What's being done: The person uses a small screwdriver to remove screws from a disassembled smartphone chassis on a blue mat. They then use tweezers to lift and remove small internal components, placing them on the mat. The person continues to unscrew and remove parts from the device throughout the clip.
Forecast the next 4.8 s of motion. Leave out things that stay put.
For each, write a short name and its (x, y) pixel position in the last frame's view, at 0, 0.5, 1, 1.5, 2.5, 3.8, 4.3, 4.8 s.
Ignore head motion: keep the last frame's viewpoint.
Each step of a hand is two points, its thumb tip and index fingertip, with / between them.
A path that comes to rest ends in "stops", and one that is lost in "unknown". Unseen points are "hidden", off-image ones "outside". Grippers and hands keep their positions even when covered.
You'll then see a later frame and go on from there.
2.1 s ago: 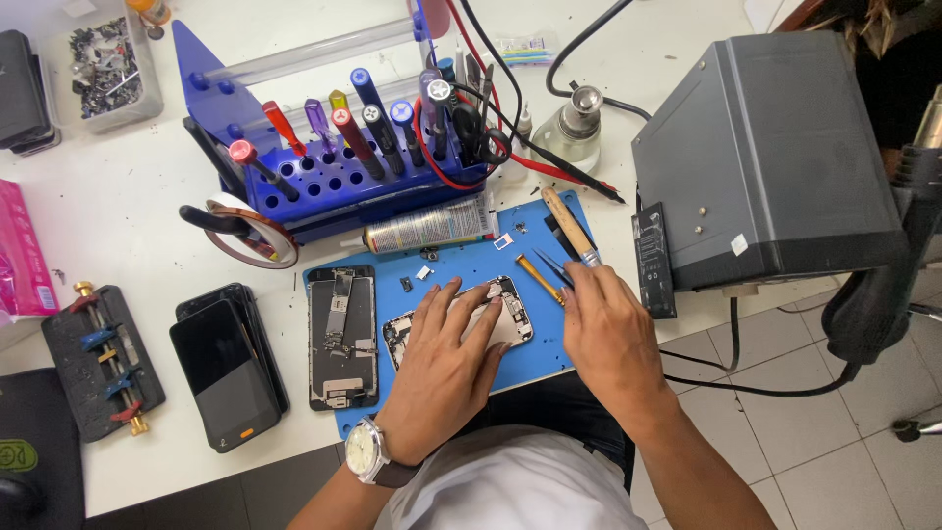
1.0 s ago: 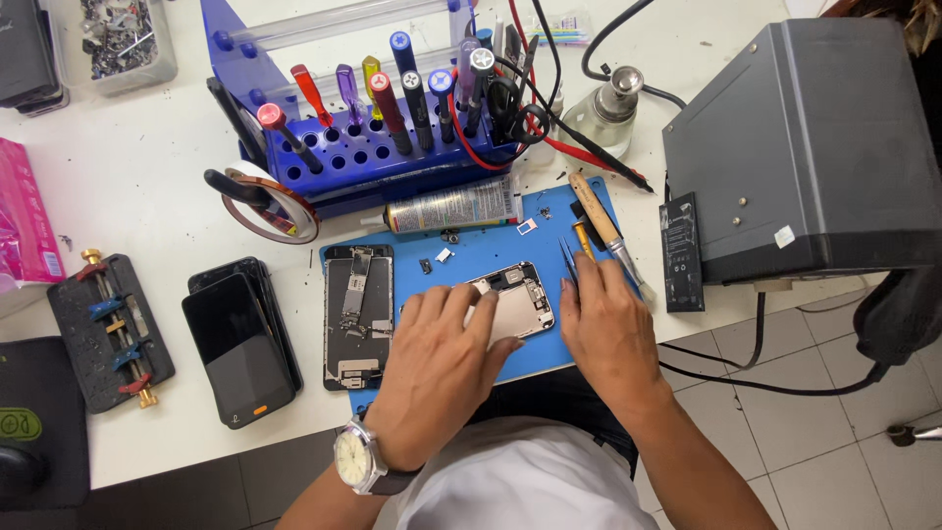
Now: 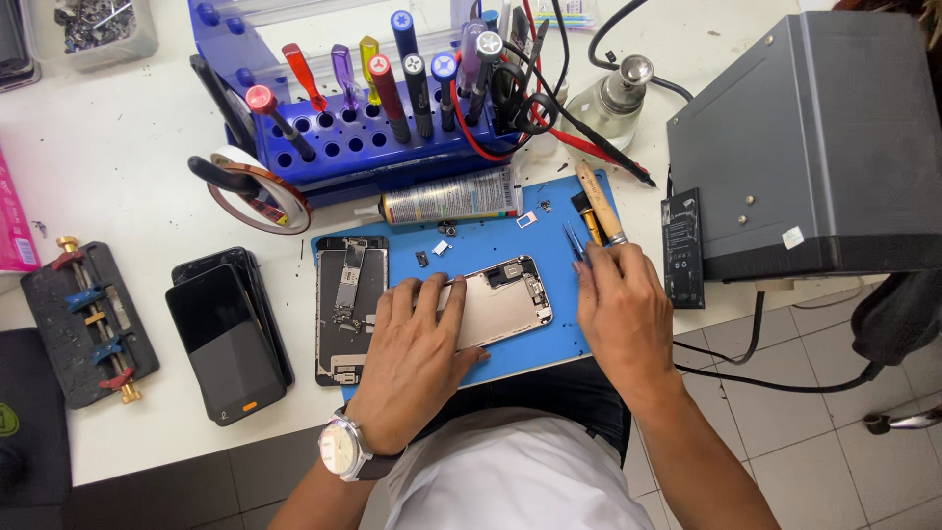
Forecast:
gold precision screwdriver: (596, 237) (596, 237) (603, 243) (637, 220) (617, 226) (590, 238) (594, 237) (608, 236)
left hand: (481, 353)/(460, 282) (489, 351)/(466, 277) (487, 354)/(470, 278) (510, 353)/(495, 275) (496, 355)/(495, 280) (485, 294)/(481, 283) (492, 294)/(488, 285) (507, 287)/(502, 283)
right hand: (579, 266)/(588, 242) (596, 273)/(604, 238) (604, 275)/(608, 249) (615, 254)/(617, 231) (569, 257)/(654, 195) (554, 269)/(622, 210) (553, 269)/(622, 209) (559, 265)/(639, 213)

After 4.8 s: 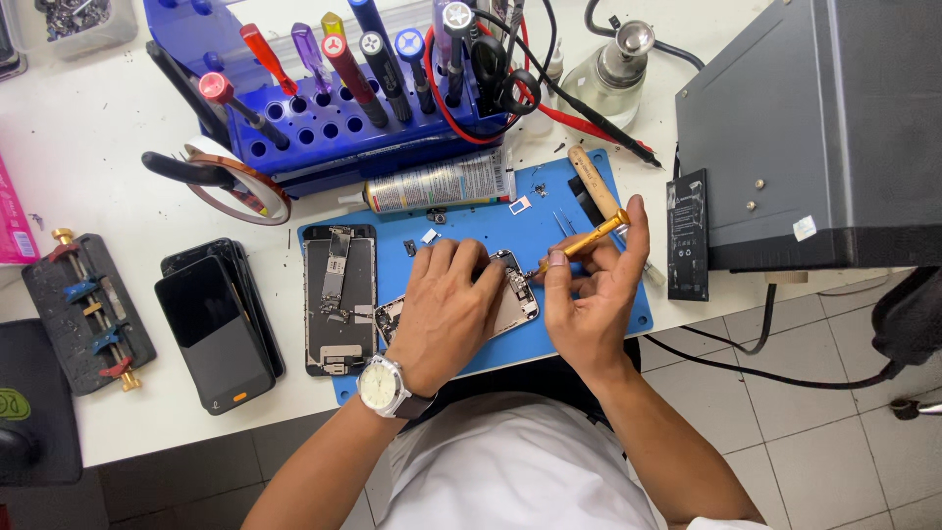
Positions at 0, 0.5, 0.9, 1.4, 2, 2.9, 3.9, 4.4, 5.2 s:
small black speaker module: (489, 267) (489, 267) (489, 267) (489, 267) (489, 267) (489, 267) (489, 267) (471, 266) (470, 268)
left hand: (501, 279)/(497, 275) (504, 270)/(507, 259) (496, 277)/(493, 257) (486, 278)/(490, 265) (493, 281)/(484, 283) (478, 275)/(476, 261) (468, 280)/(465, 277) (467, 277)/(462, 269) (455, 267)/(456, 270)

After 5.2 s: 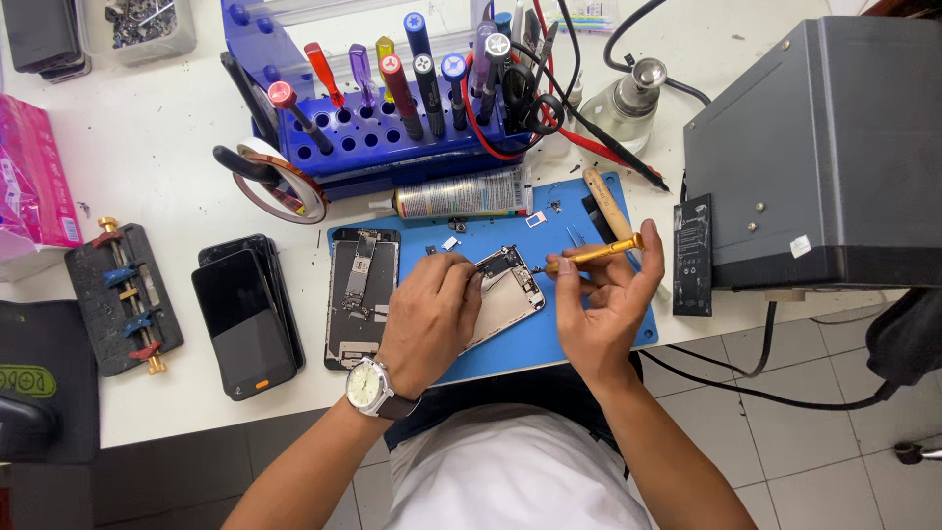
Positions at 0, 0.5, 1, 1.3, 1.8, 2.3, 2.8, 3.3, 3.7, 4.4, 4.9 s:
gold precision screwdriver: (596, 255) (601, 257) (569, 265) (561, 268) (549, 273) (525, 231) (554, 245) (555, 268) (542, 255) (532, 261) (524, 264)
opened silver phone chassis: (473, 311) (478, 310) (472, 312) (470, 311) (469, 309) (467, 306) (471, 307) (470, 293) (472, 290) (469, 291) (471, 302)
small black speaker module: (497, 264) (504, 261) (501, 260) (505, 267) (496, 269) (495, 235) stops
left hand: (474, 272)/(475, 275) (486, 282)/(486, 282) (486, 284)/(483, 246) (488, 290)/(486, 248) (477, 303)/(466, 255) (488, 321)/(459, 277) (501, 337)/(470, 262) (503, 317)/(451, 245) (508, 317)/(444, 245) (505, 316)/(448, 248) (506, 325)/(450, 243)
right hand: (567, 264)/(656, 224) (582, 271)/(636, 203) (538, 268)/(543, 235) (526, 272)/(533, 256) (522, 277)/(525, 256) (519, 238)/(516, 218) (535, 243)/(533, 231) (519, 282)/(532, 261) (502, 268)/(522, 242) (509, 263)/(509, 237) (516, 272)/(498, 255)

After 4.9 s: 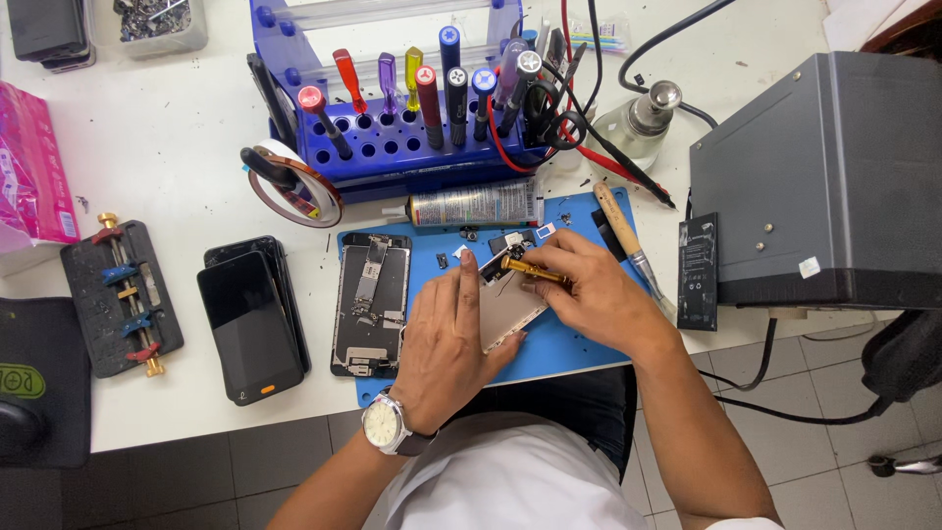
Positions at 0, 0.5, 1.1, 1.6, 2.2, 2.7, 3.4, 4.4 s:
gold precision screwdriver: (539, 272) (541, 264) (546, 268) (536, 282) (536, 287) (586, 254) (583, 269) (580, 283)
opened silver phone chassis: (484, 309) (485, 312) (467, 321) (484, 339) (482, 338) (484, 330) stops
left hand: (517, 332)/(467, 249) (513, 337)/(466, 248) (496, 346)/(458, 258) (512, 373)/(498, 299) (508, 372)/(500, 303) (507, 362)/(506, 304) stops
right hand: (530, 280)/(513, 263) (535, 272)/(518, 270) (551, 279)/(531, 254) (557, 281)/(557, 260) (561, 307)/(560, 292) (564, 292)/(622, 217) (557, 299)/(615, 239) (555, 303)/(612, 256)

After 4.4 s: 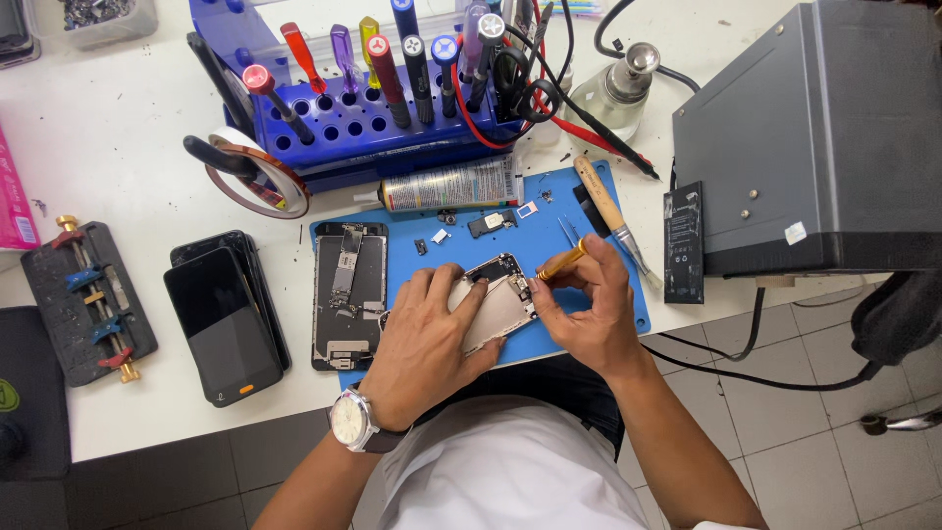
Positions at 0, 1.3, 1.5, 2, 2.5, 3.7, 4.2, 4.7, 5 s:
gold precision screwdriver: (561, 262) (549, 284) (551, 280) (552, 279) (554, 281) (556, 274) (559, 277) (545, 284) (546, 279)
left hand: (493, 343)/(485, 286) (505, 346)/(486, 287) (513, 309)/(504, 276) (513, 297)/(504, 282) (510, 284)/(498, 285) stops
right hand: (537, 284)/(592, 232) (538, 289)/(561, 270) (535, 287)/(563, 258) (542, 285)/(566, 249) (538, 286)/(572, 247) (544, 285)/(572, 242) (551, 284)/(569, 239) (536, 290)/(551, 259) (539, 285)/(554, 253)

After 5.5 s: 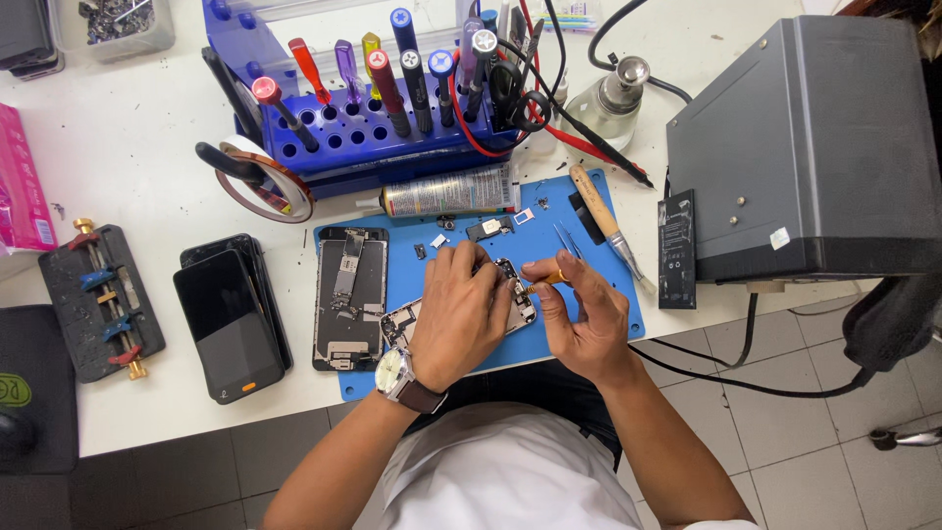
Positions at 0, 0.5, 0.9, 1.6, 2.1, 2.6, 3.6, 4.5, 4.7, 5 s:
gold precision screwdriver: (551, 278) (573, 265) (574, 257) (571, 230) (573, 231) (580, 234) (576, 241) stops
left hand: (509, 284)/(494, 294) (507, 280)/(491, 295) (494, 274)/(481, 286) (497, 278)/(501, 272) (502, 272)/(511, 266) (465, 269)/(474, 245) (462, 246)/(464, 246) (491, 291)/(470, 257) (501, 347)/(461, 269) (493, 347)/(459, 271)
right hand: (543, 287)/(560, 250) (574, 267)/(608, 224) (576, 256)/(616, 212) (581, 221)/(622, 178) (576, 226)/(621, 185) (586, 228)/(631, 190) (577, 237)/(616, 198) (579, 239)/(619, 200) (583, 239)/(623, 203) (569, 239)/(610, 196)

